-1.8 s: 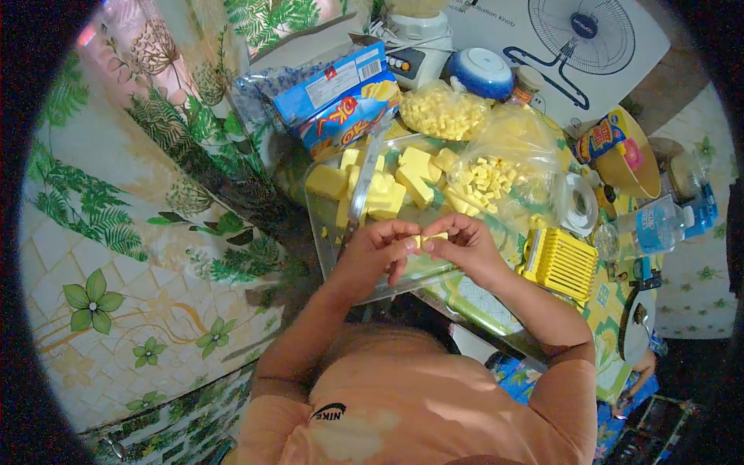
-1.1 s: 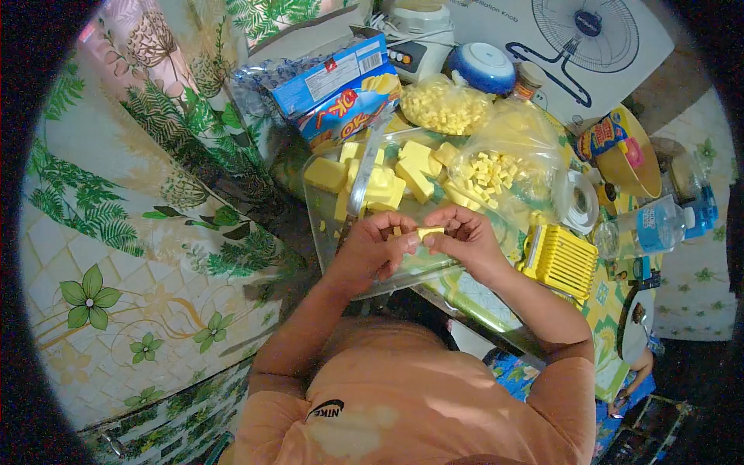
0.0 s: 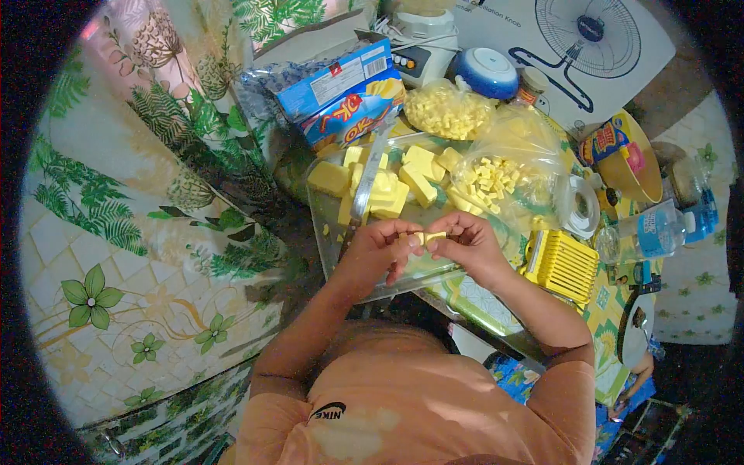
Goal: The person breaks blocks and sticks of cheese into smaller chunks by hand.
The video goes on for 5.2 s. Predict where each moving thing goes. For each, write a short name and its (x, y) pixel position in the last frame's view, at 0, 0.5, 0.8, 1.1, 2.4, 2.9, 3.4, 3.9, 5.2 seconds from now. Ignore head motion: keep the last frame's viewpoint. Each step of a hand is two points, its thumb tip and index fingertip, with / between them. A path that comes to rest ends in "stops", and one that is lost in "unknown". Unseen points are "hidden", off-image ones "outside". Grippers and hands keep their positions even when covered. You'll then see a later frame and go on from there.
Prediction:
left hand: (414, 240)/(419, 235) (420, 214)/(423, 215) (491, 197)/(494, 187) (500, 182)/(511, 174) (469, 288)/(470, 262) (427, 240)/(421, 219) (417, 230)/(420, 223) (418, 234)/(420, 224) (414, 225)/(423, 224)

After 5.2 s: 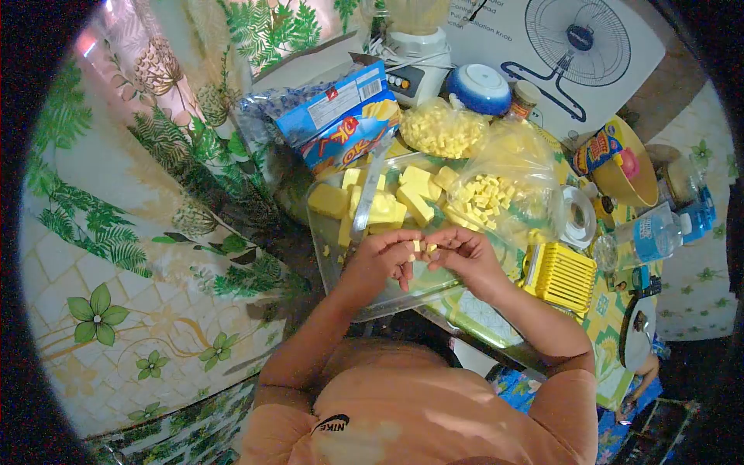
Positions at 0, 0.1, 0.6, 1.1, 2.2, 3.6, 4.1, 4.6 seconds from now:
left hand: (412, 245)/(421, 243) (407, 241)/(421, 239) (423, 259)/(419, 253) (421, 259)/(423, 256) (410, 250)/(412, 252) (420, 263)/(421, 264) stops

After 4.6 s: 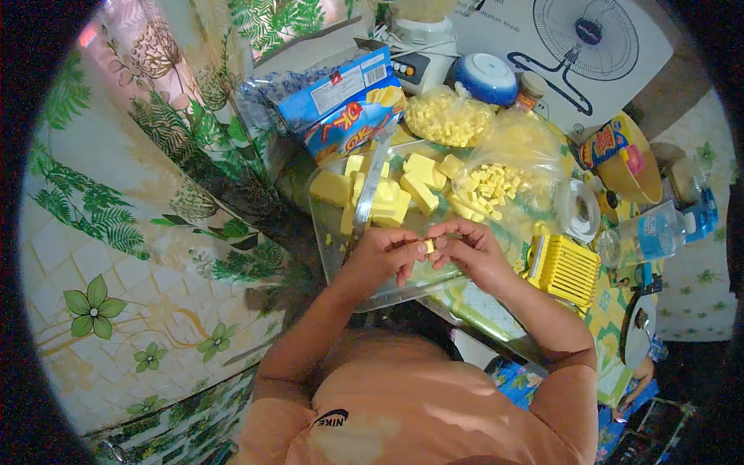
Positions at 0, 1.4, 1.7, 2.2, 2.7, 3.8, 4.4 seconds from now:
small yellow cheese stick: (429, 245) (426, 229) (477, 203) hidden hidden hidden hidden
left hand: (425, 248)/(425, 256) (425, 238)/(423, 238) (486, 214)/(486, 207) (498, 186)/(513, 177) (425, 213)/(436, 187) (324, 207)/(324, 173) (325, 207)/(340, 169)
right hand: (441, 245)/(431, 236) (433, 252)/(426, 239) (426, 264)/(419, 257) stops

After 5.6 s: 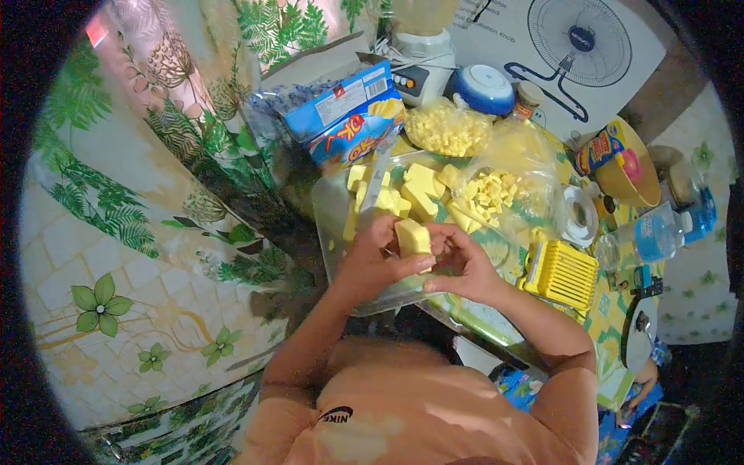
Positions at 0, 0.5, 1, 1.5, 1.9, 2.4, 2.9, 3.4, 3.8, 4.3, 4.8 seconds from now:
yellow cheese block: (414, 243) (430, 237) (428, 241) (429, 242) (430, 242) (430, 243) (430, 245) (429, 244) (427, 245) (426, 250) (437, 244)
left hand: (430, 261)/(416, 227) (419, 254)/(420, 238) (417, 260)/(422, 240) (420, 266)/(423, 243) (420, 268)/(425, 239) (420, 266)/(424, 244) (420, 270)/(426, 248) (423, 273)/(427, 244) (419, 259)/(421, 239) (413, 246)/(421, 237) (411, 248)/(421, 237)
right hand: (428, 280)/(428, 229) (436, 259)/(429, 223) (434, 265)/(431, 213) (432, 267)/(430, 213) (434, 266)/(429, 214) (429, 273)/(427, 214) (432, 273)/(427, 216) (432, 273)/(428, 216) (432, 264)/(428, 216) (430, 264)/(426, 217) (442, 253)/(432, 216)

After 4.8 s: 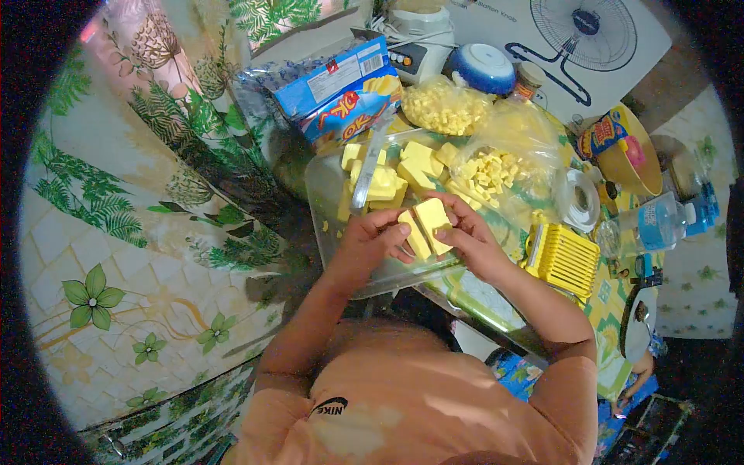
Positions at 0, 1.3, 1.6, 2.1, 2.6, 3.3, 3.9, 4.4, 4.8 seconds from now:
yellow cheese block: (435, 224) (426, 246) stops
yellow cheese slice: (414, 235) (430, 231) (432, 228) (441, 222) (444, 229) (449, 225) (448, 220) (443, 229) (441, 231)
left hand: (407, 228)/(418, 217) (404, 236)/(404, 223) (404, 231)/(408, 231) (391, 225)/(404, 217) (414, 230)/(418, 225) (405, 220)/(419, 219) (402, 221)/(418, 226) (419, 236)/(419, 225) (415, 227)/(419, 226)
right hand: (440, 234)/(429, 195) (432, 239)/(429, 226) (435, 236)/(431, 223) (440, 227)/(435, 210) (435, 235)/(434, 219) (438, 231)/(435, 217) (438, 231)/(438, 214) (436, 238)/(435, 221) (434, 242)/(433, 225)

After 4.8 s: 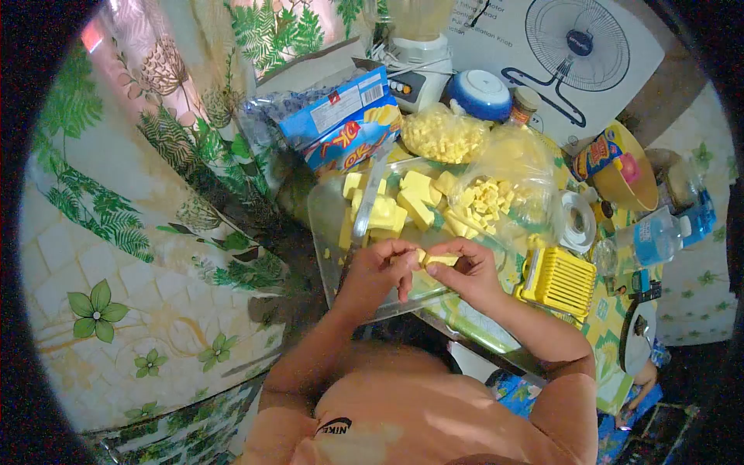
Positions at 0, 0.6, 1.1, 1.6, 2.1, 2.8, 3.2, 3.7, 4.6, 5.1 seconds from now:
left hand: (414, 256)/(417, 254) (413, 260)/(418, 254) (417, 264)/(420, 253) (417, 267)/(419, 255) (418, 268)/(420, 251) (411, 261)/(417, 250) (416, 266)/(422, 263) (399, 252)/(422, 251) (404, 256)/(413, 249) (418, 267)/(418, 252)
right hand: (433, 269)/(431, 253) (430, 270)/(431, 256) (433, 269)/(427, 256) (432, 270)/(429, 259) (433, 268)/(427, 256) (433, 267)/(425, 256) (432, 270)/(427, 254) (438, 257)/(435, 241) (436, 255)/(436, 233) (439, 257)/(438, 240)

